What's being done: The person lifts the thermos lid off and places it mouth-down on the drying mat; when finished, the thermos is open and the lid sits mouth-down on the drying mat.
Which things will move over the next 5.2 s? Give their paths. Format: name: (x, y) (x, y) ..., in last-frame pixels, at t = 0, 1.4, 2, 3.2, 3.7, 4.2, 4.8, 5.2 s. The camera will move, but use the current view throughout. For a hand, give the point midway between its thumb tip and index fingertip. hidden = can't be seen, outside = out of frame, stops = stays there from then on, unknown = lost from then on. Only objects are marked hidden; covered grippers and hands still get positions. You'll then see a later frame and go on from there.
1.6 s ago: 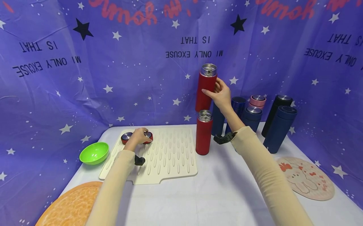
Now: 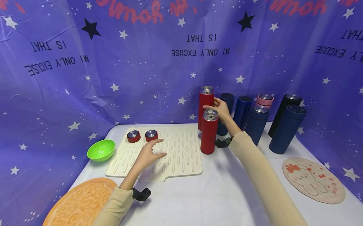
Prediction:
red thermos body: (205, 107) (203, 114) stops
matte navy thermos body: (256, 128) (256, 128) (256, 128) (256, 128) (256, 128) (256, 128) (256, 128) (256, 136)
left hand: (163, 147) (154, 159) (153, 160) (150, 164) stops
right hand: (207, 101) (209, 111) (213, 113) (234, 119) (250, 117) (265, 115) (261, 123) (259, 125)

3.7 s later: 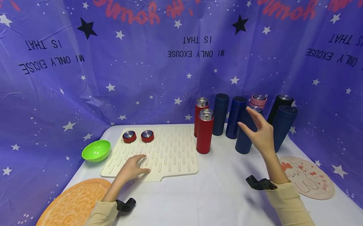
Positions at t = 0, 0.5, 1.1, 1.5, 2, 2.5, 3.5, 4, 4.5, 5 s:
matte navy thermos body: (246, 133) (246, 133) (246, 133) (249, 131) (249, 129) (247, 126) (230, 133) (215, 143) (204, 155) (199, 164)
navy thermos lid with steel top: (256, 110) (256, 110) (256, 110) (254, 111) (252, 108) (246, 103) (222, 110) (203, 123) (187, 138) (180, 150)
left hand: (146, 164) (146, 164) (146, 164) (146, 164) (146, 164) (150, 159) (177, 137) (177, 137) (182, 141) (183, 152)
right hand: (244, 116) (259, 115) (255, 122) (253, 124) (253, 121) (249, 117) (229, 124) (213, 136) (198, 149) (192, 158)

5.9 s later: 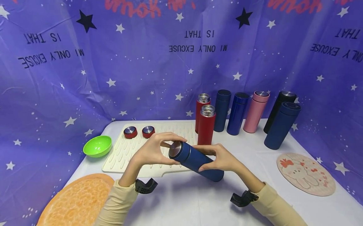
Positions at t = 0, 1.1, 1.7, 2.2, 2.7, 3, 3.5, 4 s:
matte navy thermos body: (201, 163) (201, 163) (200, 163) (200, 163) (203, 165) (203, 163) (201, 155) (211, 163)
left hand: (180, 153) (182, 151) (180, 151) (180, 145) (183, 154) (182, 152) (183, 146) (185, 154)

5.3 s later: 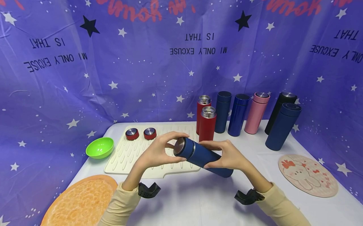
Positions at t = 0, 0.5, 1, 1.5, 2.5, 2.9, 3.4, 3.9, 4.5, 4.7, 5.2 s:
matte navy thermos body: (208, 159) (203, 151) (206, 154) (207, 148) (220, 133) (226, 131) (230, 129) (226, 129) (223, 129) stops
navy thermos lid with steel top: (183, 147) (181, 143) (183, 146) (177, 136) (169, 127) (168, 125) (168, 128) (169, 129) (169, 131) stops
left hand: (185, 149) (185, 143) (183, 147) (177, 137) (171, 127) (170, 126) (170, 127) (170, 128) stops
right hand: (201, 156) (199, 153) (201, 153) (204, 148) (223, 129) (231, 127) (235, 123) (231, 123) (228, 124) stops

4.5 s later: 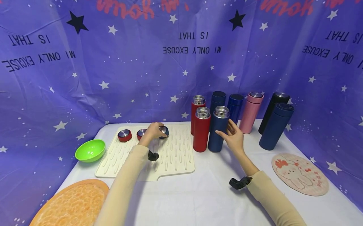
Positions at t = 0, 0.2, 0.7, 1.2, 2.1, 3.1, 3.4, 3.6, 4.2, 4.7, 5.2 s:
glossy blue thermos: (234, 110) (234, 110) (234, 110) (234, 110) (234, 110) (234, 110) (234, 110) (232, 116) (231, 116) (238, 117) (244, 120)
left hand: (164, 131) (164, 131) (163, 131) (161, 130) (158, 146) (153, 158) (153, 159) (153, 159) (154, 159) (154, 157) (157, 149)
right hand: (223, 125) (222, 126) (222, 126) (228, 124) (237, 117) (237, 109) (237, 110) (236, 110) (236, 111) (239, 111) (245, 108)

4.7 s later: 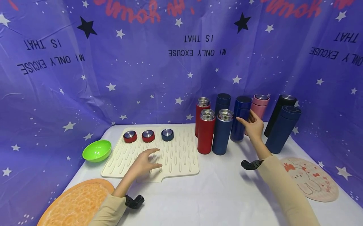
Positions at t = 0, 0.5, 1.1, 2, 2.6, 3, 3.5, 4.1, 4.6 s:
glossy blue thermos: (240, 118) (246, 117) (253, 119) (230, 133) (210, 147) (203, 157) (196, 164) stops
left hand: (159, 158) (162, 150) (168, 138) (175, 138) (179, 142) (183, 146) (184, 155) (178, 159) (180, 155)
right hand: (244, 113) (250, 110) (258, 112) (234, 127) (212, 143) (201, 154) (193, 161) (197, 163) (196, 163)

